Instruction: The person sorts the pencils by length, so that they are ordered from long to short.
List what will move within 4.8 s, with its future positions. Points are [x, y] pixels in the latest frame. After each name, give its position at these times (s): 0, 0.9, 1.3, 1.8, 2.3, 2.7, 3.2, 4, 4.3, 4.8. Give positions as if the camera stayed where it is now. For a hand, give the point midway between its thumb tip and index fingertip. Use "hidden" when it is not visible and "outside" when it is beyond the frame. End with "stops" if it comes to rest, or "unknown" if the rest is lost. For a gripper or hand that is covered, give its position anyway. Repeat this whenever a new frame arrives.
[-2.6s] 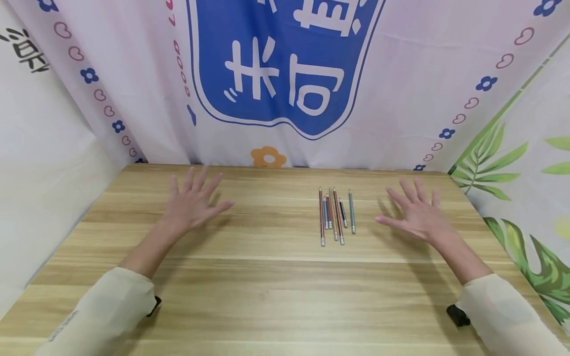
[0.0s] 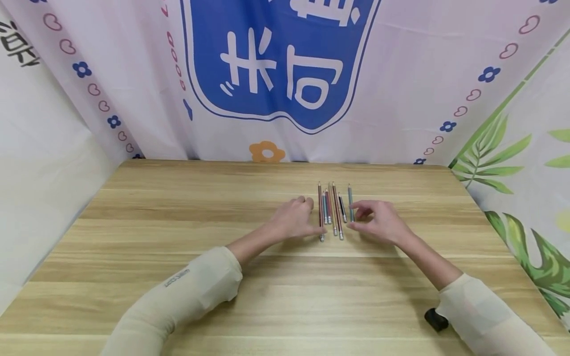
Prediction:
long red striped pencil: [321, 211] [311, 201] [303, 198] [297, 197] [285, 194] [271, 191] [254, 190] [229, 191] [223, 192] [221, 191]
left hand: [311, 220] [296, 217] [289, 213] [284, 211] [271, 206] [259, 205] [244, 204] [220, 205] [215, 205] [212, 205]
right hand: [341, 217] [335, 224] [335, 224] [333, 227] [331, 226] [331, 225] [331, 224] [330, 223] [331, 222] [331, 227]

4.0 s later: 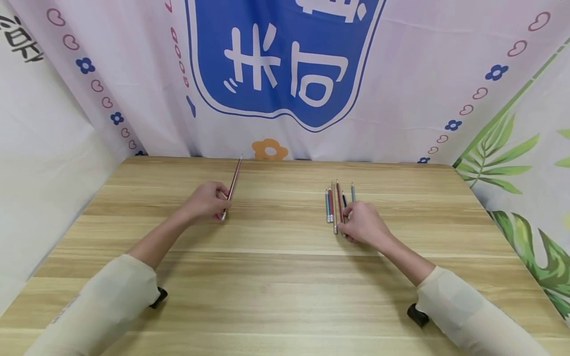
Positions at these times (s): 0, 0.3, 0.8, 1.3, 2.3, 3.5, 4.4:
long red striped pencil: [232, 189] [226, 189] [224, 188] [219, 190] [207, 198] [189, 211] [188, 211]
long red striped pencil: [340, 209] [340, 208] [341, 208] [342, 207] [338, 195] [306, 199] [280, 204]
left hand: [223, 203] [218, 203] [215, 202] [210, 205] [200, 211] [182, 220] [184, 210]
right hand: [333, 221] [334, 221] [334, 226] [334, 220] [334, 205] [304, 209] [282, 216]

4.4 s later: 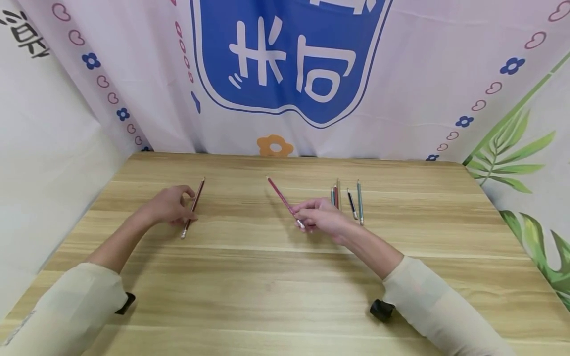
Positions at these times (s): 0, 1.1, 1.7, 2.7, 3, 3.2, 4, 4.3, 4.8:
long red striped pencil: [285, 202] [268, 205] [251, 203] [236, 202] [231, 203] [225, 204] [210, 207] stops
right hand: [286, 213] [265, 212] [248, 212] [232, 211] [225, 212] [218, 214] [201, 216] stops

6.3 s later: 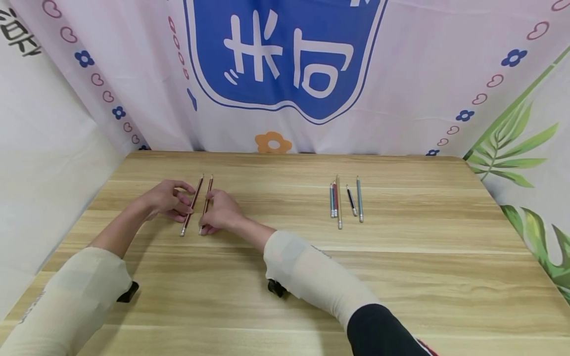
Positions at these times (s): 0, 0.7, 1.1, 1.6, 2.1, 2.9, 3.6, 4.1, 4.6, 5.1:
left hand: [186, 201] [186, 201] [186, 202] [186, 202] [187, 201] [187, 201] [189, 194] [213, 190] [242, 191] [265, 193]
right hand: [195, 210] [193, 210] [194, 209] [206, 207] [224, 206] [257, 201] [299, 195] [319, 197] [330, 198] [338, 198]

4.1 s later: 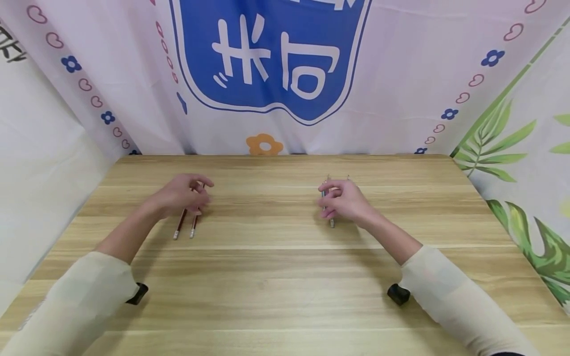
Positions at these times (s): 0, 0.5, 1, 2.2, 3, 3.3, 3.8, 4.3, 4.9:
yellow pencil: [331, 222] [331, 222] [331, 222] [331, 222] [326, 194] [327, 191] [336, 201] [324, 196] [300, 184]
short blue pencil: [323, 199] [323, 199] [323, 199] [323, 199] [311, 192] [308, 195] [310, 202] stops
left hand: [205, 193] [233, 193] [257, 194] [320, 214] [323, 221] [323, 222] [318, 219] [314, 205] [298, 203]
right hand: [310, 197] [321, 198] [329, 198] [339, 198] stops

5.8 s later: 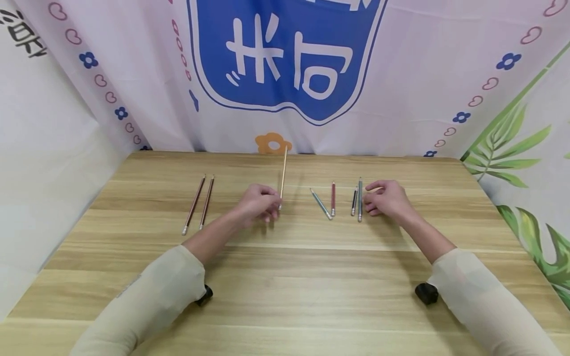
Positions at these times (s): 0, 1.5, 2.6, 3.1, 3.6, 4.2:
yellow pencil: [283, 178] [255, 183] [242, 190] [235, 192] [231, 191] [227, 194]
teal striped pencil: [360, 199] [363, 199] [360, 194] [354, 194] [346, 194] [336, 195]
left hand: [274, 202] [250, 199] [234, 198] [228, 199] [225, 196] [222, 197]
right hand: [356, 194] [355, 194] [349, 187] [343, 186] [337, 187] [326, 188]

